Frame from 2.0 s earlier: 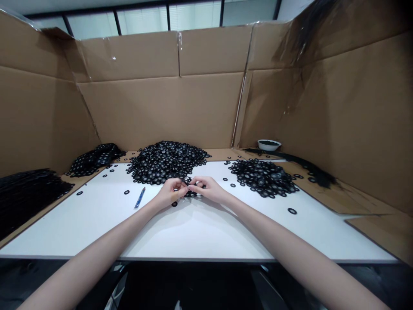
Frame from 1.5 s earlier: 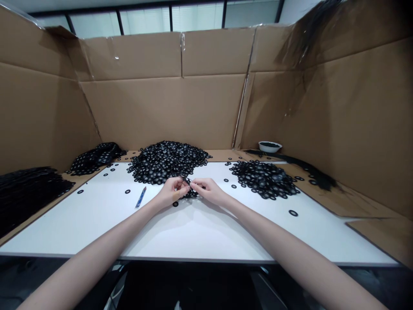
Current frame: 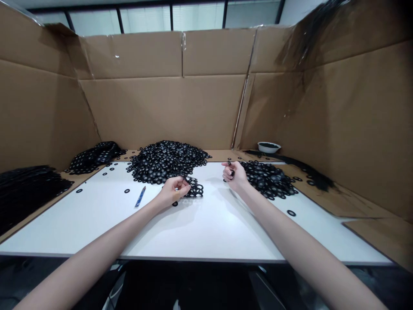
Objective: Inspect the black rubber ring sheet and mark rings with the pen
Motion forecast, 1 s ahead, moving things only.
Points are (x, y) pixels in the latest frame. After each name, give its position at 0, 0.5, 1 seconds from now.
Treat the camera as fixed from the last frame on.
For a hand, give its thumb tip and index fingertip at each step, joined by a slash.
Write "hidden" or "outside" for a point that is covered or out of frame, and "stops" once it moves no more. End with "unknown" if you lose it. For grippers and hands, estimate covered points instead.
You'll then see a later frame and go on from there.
black rubber scrap lattice: (193, 188) (193, 188) (185, 186)
handful of black rubber rings: (231, 173) (227, 177) (209, 176)
left hand: (191, 187)/(186, 192) (192, 188)/(187, 192) (183, 168)/(181, 170)
right hand: (229, 160)/(223, 164) (228, 165)/(221, 165) (202, 167)/(201, 168)

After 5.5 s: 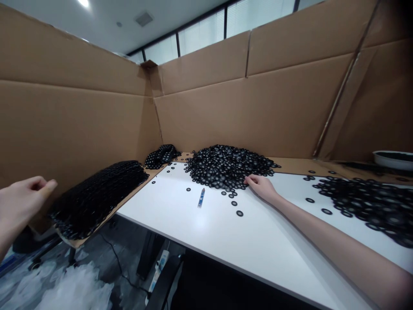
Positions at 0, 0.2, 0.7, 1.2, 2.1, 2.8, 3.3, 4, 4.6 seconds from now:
stack of black rubber ring sheets: (161, 152) (161, 152) (161, 152) (161, 152) (165, 150) (155, 130) (218, 133) (264, 218) (242, 232)
left hand: (57, 181)/(47, 193) (103, 162)/(98, 164) (130, 158)/(125, 159) (149, 155)/(148, 155) (163, 150)/(159, 150) (150, 127)/(147, 126) (201, 108)/(207, 106) (203, 183)/(228, 181) (188, 228)/(218, 233)
right hand: (247, 178)/(246, 184) (247, 179)/(245, 184) (248, 179)/(247, 186) (247, 180)/(247, 187) (245, 180)/(244, 185) (246, 180)/(244, 185) (249, 172)/(250, 158) (318, 201)/(293, 221) (286, 231)/(269, 212)

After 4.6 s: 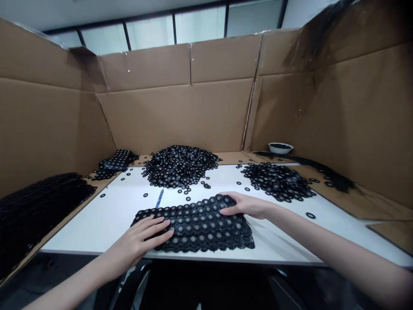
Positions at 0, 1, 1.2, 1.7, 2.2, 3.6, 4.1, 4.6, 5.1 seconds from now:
blue pen: (159, 200) (161, 195) (158, 194) (159, 195) (158, 189) (206, 190) stops
left hand: (144, 238)/(173, 233) (163, 193)/(160, 188) (157, 194)/(156, 193) (163, 194)/(160, 195) (155, 193)/(155, 193) (217, 192)/(218, 195) (219, 193)/(220, 196) stops
right hand: (223, 214)/(213, 201) (221, 202)/(232, 202) (221, 202)/(225, 205) (219, 201)/(220, 203) (219, 194)/(226, 199) (222, 201)/(224, 199) stops

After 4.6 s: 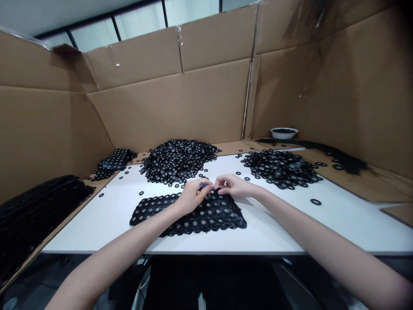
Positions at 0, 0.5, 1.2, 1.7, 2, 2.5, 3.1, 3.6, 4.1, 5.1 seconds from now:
blue pen: (203, 184) (203, 185) (197, 189) (196, 192) (196, 192) (201, 195) (203, 194) (199, 195) (194, 195) (208, 202)
left hand: (214, 186)/(216, 190) (213, 186)/(215, 191) (211, 189)/(209, 191) (209, 191)/(205, 195) (209, 192)/(206, 195) (213, 195)/(210, 201) (214, 195)/(212, 200) (214, 195)/(209, 199) (210, 196)/(205, 200) (220, 205)/(217, 211)
right hand: (219, 193)/(220, 192) (219, 193)/(221, 190) (222, 199)/(216, 188) (223, 198)/(217, 191) (223, 199)/(220, 192) (224, 198)/(220, 192) (222, 197)/(219, 190) (226, 210)/(217, 189) (228, 211)/(226, 195) (228, 212)/(224, 199)

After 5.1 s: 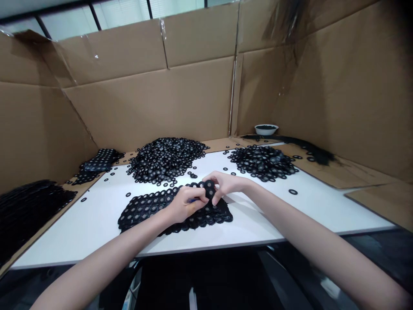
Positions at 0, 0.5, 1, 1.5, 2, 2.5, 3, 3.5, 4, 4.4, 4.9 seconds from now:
blue pen: (194, 199) (189, 195) (186, 195) (192, 199) (192, 197) (180, 183) (185, 184) (188, 189) (192, 188) (188, 188) (186, 191)
left hand: (206, 201)/(204, 208) (203, 192)/(201, 198) (202, 196)/(197, 200) (204, 200)/(202, 206) (206, 200)/(204, 205) (193, 183)/(189, 186) (196, 185)/(194, 189) (197, 187)/(196, 193) (198, 188)/(199, 193) (199, 187)/(198, 192) (198, 191)/(196, 196)
right hand: (214, 208)/(211, 195) (213, 204)/(204, 189) (214, 205)/(205, 189) (215, 207)/(207, 190) (216, 207)/(207, 189) (211, 192)/(207, 189) (204, 187)/(205, 186) (205, 188)/(206, 187) (206, 187)/(207, 187) (207, 195)/(204, 185) (208, 195)/(204, 185)

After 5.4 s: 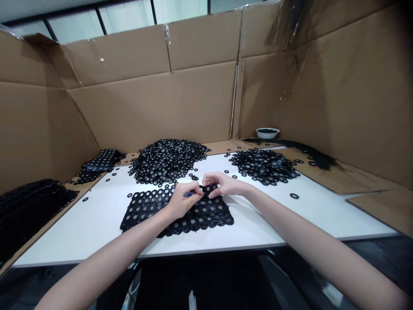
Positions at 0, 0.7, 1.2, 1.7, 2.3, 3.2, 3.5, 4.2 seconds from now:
right hand: (211, 198)/(208, 187) (210, 197)/(206, 186) (212, 203)/(202, 186) (212, 204)/(203, 188) (211, 203)/(205, 188) (212, 204)/(210, 191) (213, 203)/(209, 189) (215, 209)/(201, 186)

